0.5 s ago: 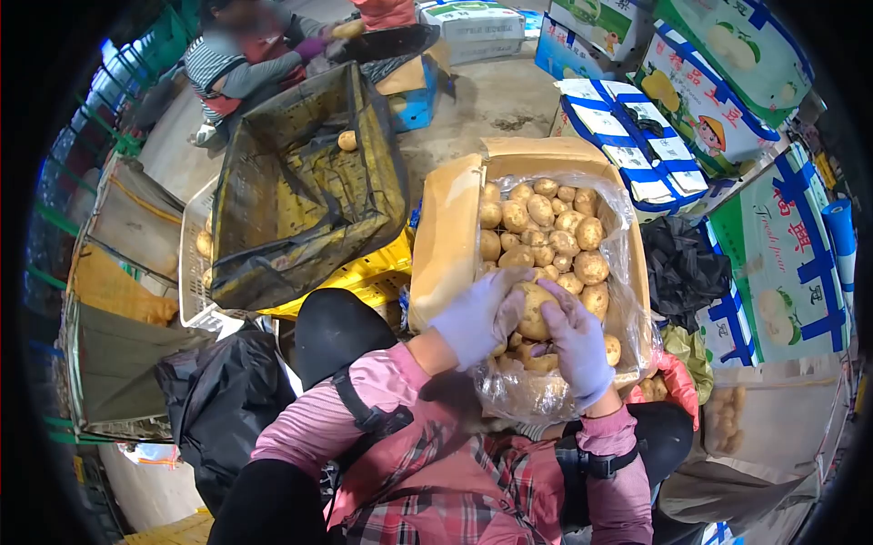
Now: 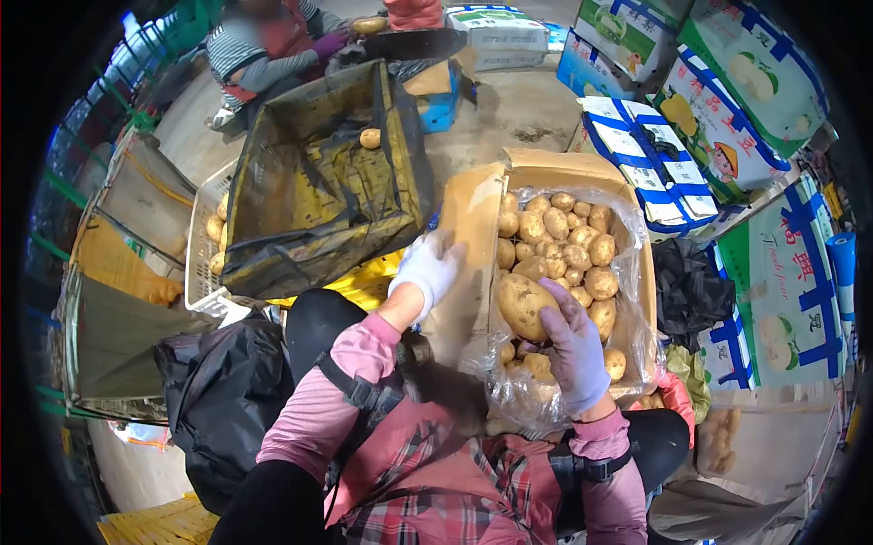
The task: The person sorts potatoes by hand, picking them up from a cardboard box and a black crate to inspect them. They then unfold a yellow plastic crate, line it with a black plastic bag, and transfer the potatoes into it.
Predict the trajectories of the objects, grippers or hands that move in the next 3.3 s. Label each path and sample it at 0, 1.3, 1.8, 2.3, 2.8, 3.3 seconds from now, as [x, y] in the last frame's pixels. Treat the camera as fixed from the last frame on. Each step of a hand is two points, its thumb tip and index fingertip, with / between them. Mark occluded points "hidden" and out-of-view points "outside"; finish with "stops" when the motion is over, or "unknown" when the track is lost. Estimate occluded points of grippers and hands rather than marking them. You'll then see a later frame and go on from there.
large smooth oval potato: [525, 307] [547, 284] [466, 200] [433, 260] stops
oblong brown potato with dirt marks: hidden hidden [542, 322] [542, 322] [542, 322] [562, 304]
left hand: [460, 242]/[453, 229] [514, 263]/[548, 258] [405, 185]/[426, 177] [522, 267]/[517, 256] [490, 331]/[488, 317] [563, 333]/[572, 274]
right hand: [546, 308]/[542, 286] [547, 323]/[581, 264] [650, 290]/[632, 270] [714, 326]/[697, 304] [706, 325]/[689, 309] [594, 333]/[613, 293]

